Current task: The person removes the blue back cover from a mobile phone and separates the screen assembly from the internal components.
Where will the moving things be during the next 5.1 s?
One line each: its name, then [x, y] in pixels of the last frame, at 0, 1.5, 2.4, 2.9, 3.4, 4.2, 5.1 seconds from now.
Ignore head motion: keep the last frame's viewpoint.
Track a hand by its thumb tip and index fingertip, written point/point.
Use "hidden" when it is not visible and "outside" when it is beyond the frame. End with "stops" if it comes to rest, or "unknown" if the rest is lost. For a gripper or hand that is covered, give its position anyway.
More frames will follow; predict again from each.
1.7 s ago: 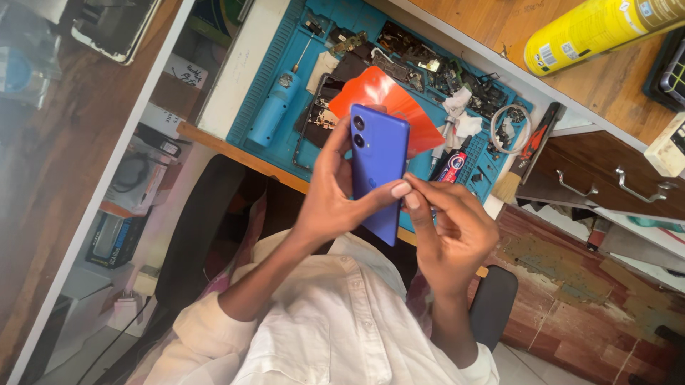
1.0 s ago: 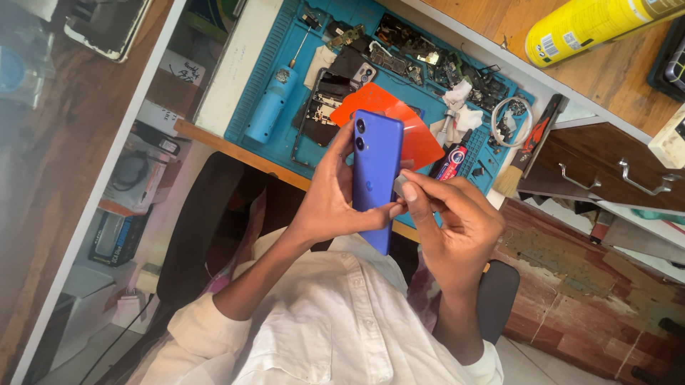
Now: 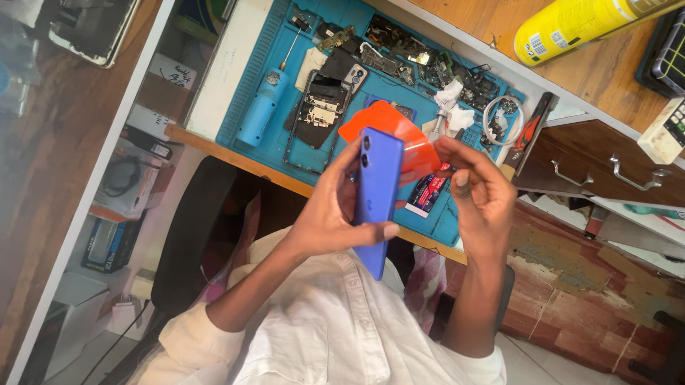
blue mobile phone: [377, 200] [352, 177] [360, 184] [367, 196] [357, 235] [352, 256] [356, 259]
orange plastic sheet: [396, 140] [477, 191] [492, 229] [476, 247] [450, 205] [456, 248] [470, 209]
left hand: [390, 230]/[374, 129] [373, 208]/[340, 109] [387, 214]/[327, 95] [389, 192]/[371, 136] [380, 193]/[362, 184] [374, 206]/[346, 221] [378, 211]/[358, 226]
right hand: [453, 169]/[450, 146] [458, 198]/[468, 181] [402, 205]/[406, 197] [398, 211]/[405, 206] [412, 223]/[416, 208] [397, 223]/[407, 217] [404, 212]/[413, 207]

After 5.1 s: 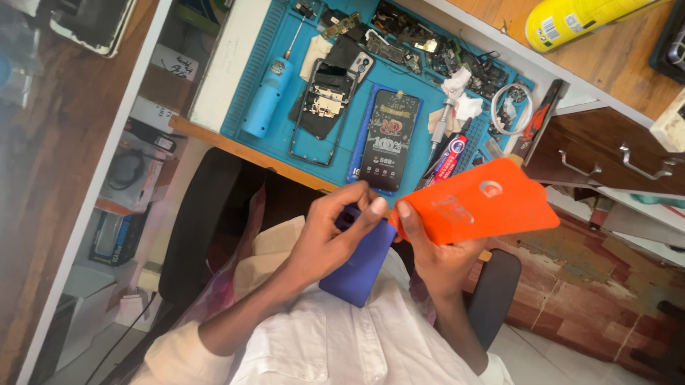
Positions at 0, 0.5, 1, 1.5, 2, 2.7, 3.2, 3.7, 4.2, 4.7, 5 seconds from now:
blue mobile phone: [359, 255] [361, 248] [358, 248] [355, 251] [331, 243] [328, 241] [330, 244] [346, 258] [354, 261] [380, 218] [378, 207]
orange plastic sheet: [476, 203] [468, 224] [467, 199] [458, 218] [399, 256] [397, 250] [389, 253] [516, 177] [499, 162] [509, 165] [509, 165]
left hand: [382, 205]/[361, 221] [397, 257]/[380, 195] [386, 248]/[380, 218] [384, 250]/[377, 213] [358, 223]/[351, 194] [342, 257]/[340, 185] [334, 255]/[339, 189] [342, 254]/[355, 211] [351, 233]/[365, 188] [378, 198]/[391, 163] [378, 174]/[392, 122]
right hand: [408, 206]/[417, 202] [404, 213]/[417, 208] [400, 211]/[411, 204] [397, 221]/[406, 214] [356, 274]/[364, 265] [357, 270]/[358, 258] [348, 275]/[352, 259] [480, 196]/[487, 182] [502, 170]/[521, 168] [374, 222]/[386, 157] [379, 198]/[385, 147]

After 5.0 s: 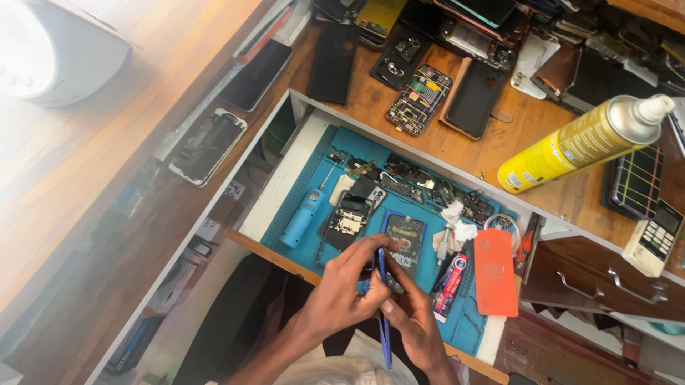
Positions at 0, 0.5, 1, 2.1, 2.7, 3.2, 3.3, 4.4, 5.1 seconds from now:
blue mobile phone: [383, 306] [379, 306] [392, 289] [416, 261] [408, 264] [421, 271] [418, 266] [420, 266] [399, 271]
left hand: [381, 276]/[389, 239] [375, 274]/[389, 258] [388, 267]/[412, 246] [407, 300]/[404, 249] [387, 303]/[400, 256] [366, 327]/[413, 273] [391, 333]/[415, 260] [386, 321]/[411, 278] [392, 294]/[404, 225]
right hand: [384, 300]/[387, 259] [377, 298]/[385, 262] [391, 288]/[399, 252] [422, 273]/[451, 220] [408, 272]/[437, 221] [435, 260]/[455, 215] [435, 261]/[454, 216] [436, 260]/[451, 219] [402, 282]/[425, 233]

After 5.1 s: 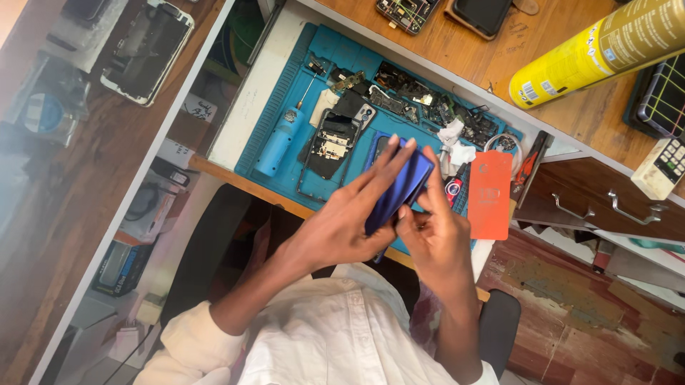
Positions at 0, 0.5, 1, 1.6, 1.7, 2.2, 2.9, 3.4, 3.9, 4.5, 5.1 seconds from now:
blue mobile phone: [398, 197] [389, 202] [395, 197] [395, 204] [396, 204] [397, 200] [390, 210] [386, 214] [383, 213] [398, 219] [392, 219]
left hand: [389, 223]/[409, 142] [370, 234]/[404, 149] [384, 216]/[396, 152] [385, 225]/[398, 162] [383, 228]/[400, 164] [395, 220]/[389, 146] [379, 225]/[384, 152] [378, 225]/[383, 164] [375, 211]/[394, 158] [389, 225]/[409, 164] [379, 226]/[398, 170]
right hand: [401, 208]/[432, 152] [395, 217]/[423, 159] [396, 212]/[425, 158] [396, 219]/[424, 161] [395, 218]/[426, 162] [400, 217]/[429, 165] [388, 224]/[413, 177] [388, 224]/[414, 179] [380, 241]/[411, 178] [379, 246]/[387, 213] [378, 248]/[382, 217]

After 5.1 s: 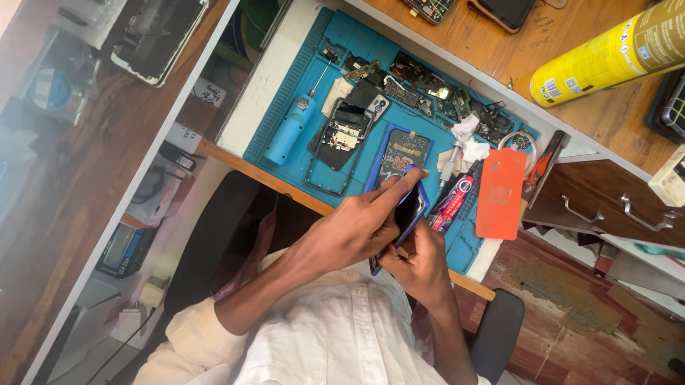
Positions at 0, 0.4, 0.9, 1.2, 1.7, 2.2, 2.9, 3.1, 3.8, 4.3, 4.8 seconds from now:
blue mobile phone: [404, 217] [404, 218] [403, 220] [404, 218] [396, 219] [398, 220] [399, 222] [397, 220] [396, 223] [400, 214] [386, 219]
left hand: [390, 223]/[413, 167] [388, 225]/[411, 168] [385, 227]/[413, 168] [399, 219]/[418, 163] [389, 220]/[394, 160] [392, 222]/[397, 157] [385, 222]/[398, 157] [390, 216]/[399, 159] [379, 220]/[392, 170] [405, 221]/[382, 133] [350, 158]/[405, 148]
right hand: [387, 246]/[392, 214] [388, 244]/[392, 204] [389, 243]/[390, 213] [389, 241]/[393, 213] [384, 241]/[393, 203] [386, 243]/[391, 209] [397, 242]/[395, 220] [395, 240]/[396, 214] [403, 240]/[400, 218] [401, 235]/[400, 203] [414, 224]/[412, 180]

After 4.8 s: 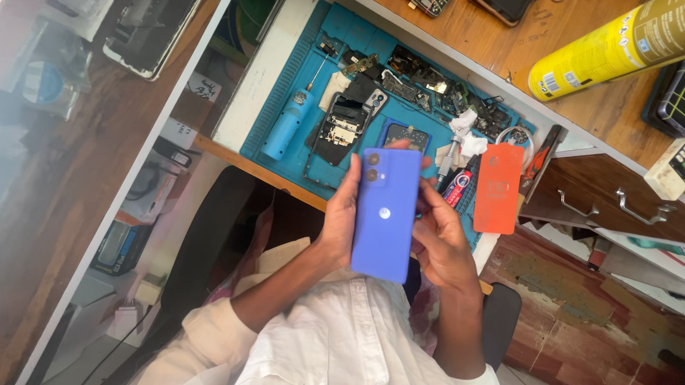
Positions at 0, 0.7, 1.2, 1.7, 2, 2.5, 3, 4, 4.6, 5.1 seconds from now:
blue mobile phone: [385, 215] [375, 196] [362, 172] [361, 171] [357, 171] [379, 225] [377, 273] [372, 279] [367, 277] [365, 282]
orange plastic sheet: [498, 188] [498, 188] [499, 188] [428, 242] [404, 231] [453, 236] [454, 245] [444, 237] [440, 257] [437, 262]
left hand: [350, 153]/[405, 143] [321, 139]/[387, 122] [298, 138]/[341, 105] [293, 142]/[334, 100] [285, 158]/[315, 103] [293, 137]/[374, 131] [387, 237]/[428, 233] [376, 243]/[399, 222] [371, 239]/[384, 222] [380, 250]/[387, 220]
right hand: [413, 220]/[412, 175] [427, 207]/[438, 186] [510, 181]/[522, 184] [436, 214]/[419, 202] [410, 208]/[398, 187] [444, 232]/[434, 204] [433, 235]/[448, 215] [434, 230]/[435, 221] [425, 240]/[426, 231] [423, 240]/[425, 239]

